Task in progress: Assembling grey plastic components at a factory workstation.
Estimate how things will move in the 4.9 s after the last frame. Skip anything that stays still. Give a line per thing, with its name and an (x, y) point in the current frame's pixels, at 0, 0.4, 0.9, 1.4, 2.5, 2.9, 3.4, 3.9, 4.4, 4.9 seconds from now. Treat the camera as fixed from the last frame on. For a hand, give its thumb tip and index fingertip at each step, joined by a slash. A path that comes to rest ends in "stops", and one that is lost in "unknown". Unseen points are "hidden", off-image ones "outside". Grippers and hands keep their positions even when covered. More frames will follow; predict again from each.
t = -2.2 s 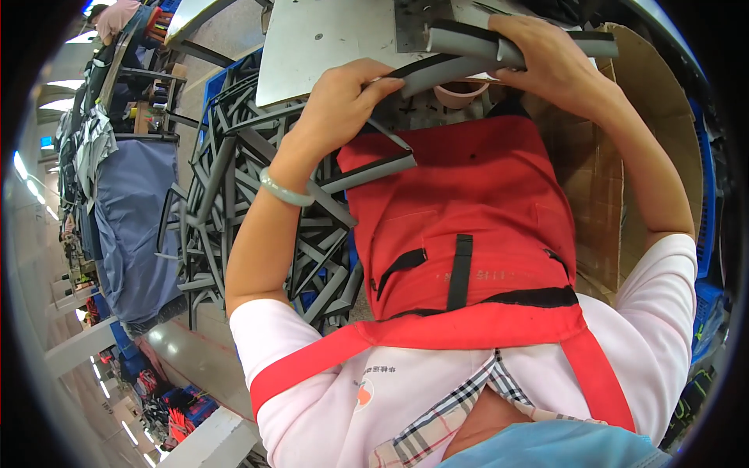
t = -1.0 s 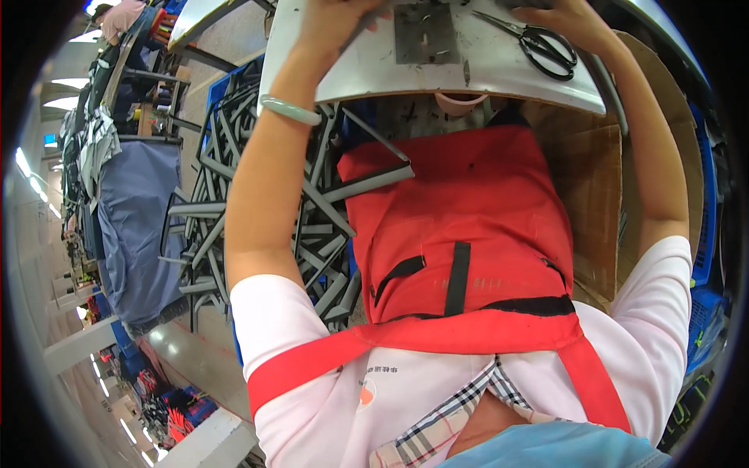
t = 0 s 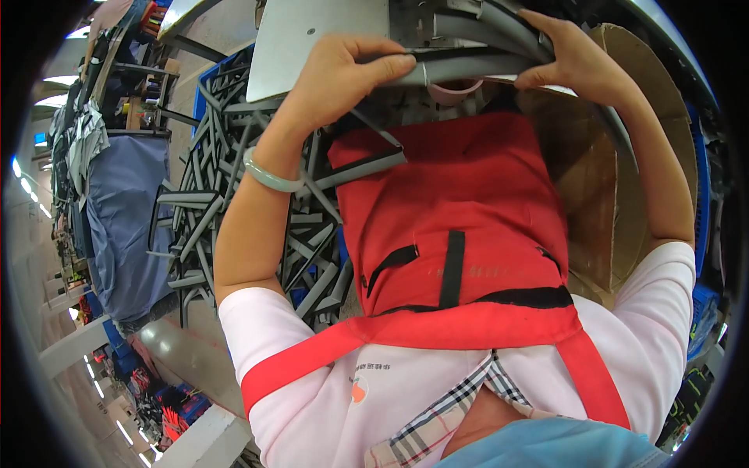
bunch of grey strips with black edging: (480, 53) (489, 5) outside (603, 58) (606, 166) (618, 198) hidden hidden hidden hidden
bunch of grey strips with black edging: hidden hidden hidden hidden (291, 142) (294, 138) (296, 144) (509, 209) (500, 158) (458, 55)
left hand: (408, 64)/(402, 62) (413, 8)/(402, 9) outside outside (335, 168)/(350, 149) (326, 167)/(342, 148) (316, 165)/(323, 157) (499, 205)/(513, 191) (459, 173)/(448, 166) (425, 46)/(420, 42)
right hand: (524, 82)/(518, 15) (518, 33)/outside (512, 18)/outside (535, 14)/outside (637, 116)/(633, 102) (640, 180)/(636, 178) (557, 206)/(559, 199) (523, 234)/(511, 211) (547, 192)/(526, 156) (494, 67)/(480, 40)

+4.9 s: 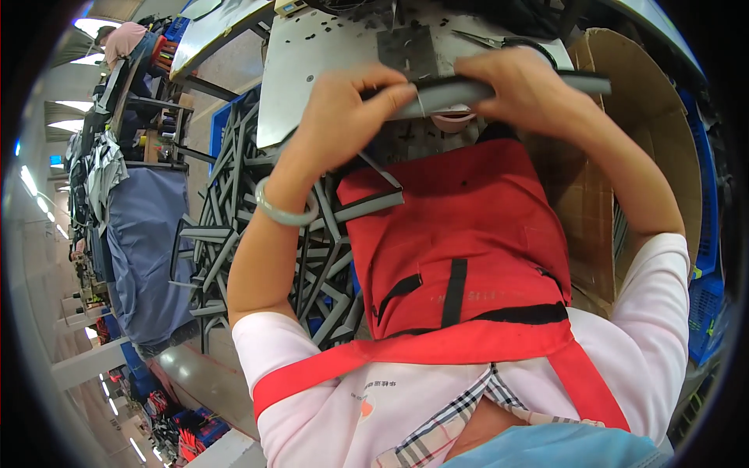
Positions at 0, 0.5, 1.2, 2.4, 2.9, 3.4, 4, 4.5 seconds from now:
bunch of grey strips with black edging: (442, 95) (422, 47) (336, 60) (452, 94) (430, 39) (422, 25) (415, 102) (447, 91)
left hand: (408, 92)/(405, 87) (395, 48)/(390, 46) (340, 26)/(344, 39) (421, 110)/(417, 111) (396, 48)/(394, 45) (385, 30)/(387, 35) (375, 35)/(379, 46) (391, 116)/(399, 142)
right hand: (479, 101)/(464, 74) (453, 59)/(444, 33) (464, 38)/(476, 19) (472, 117)/(457, 68) (459, 68)/(433, 13) (445, 43)/(448, 16) (445, 101)/(421, 76) (469, 102)/(455, 58)

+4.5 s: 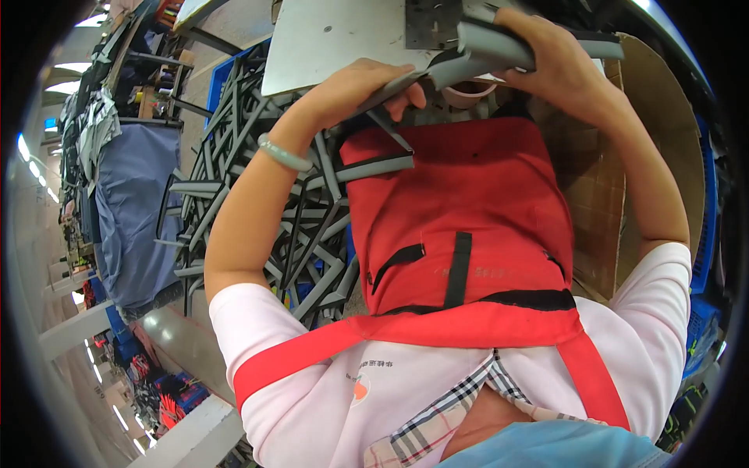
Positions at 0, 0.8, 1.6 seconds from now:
bunch of grey strips with black edging: (477, 56) (477, 6) (491, 39)
left hand: (416, 73)/(418, 102) (416, 13)/(407, 7) (440, 63)/(440, 66)
right hand: (500, 71)/(491, 25) (499, 31)/outside (510, 61)/(506, 25)

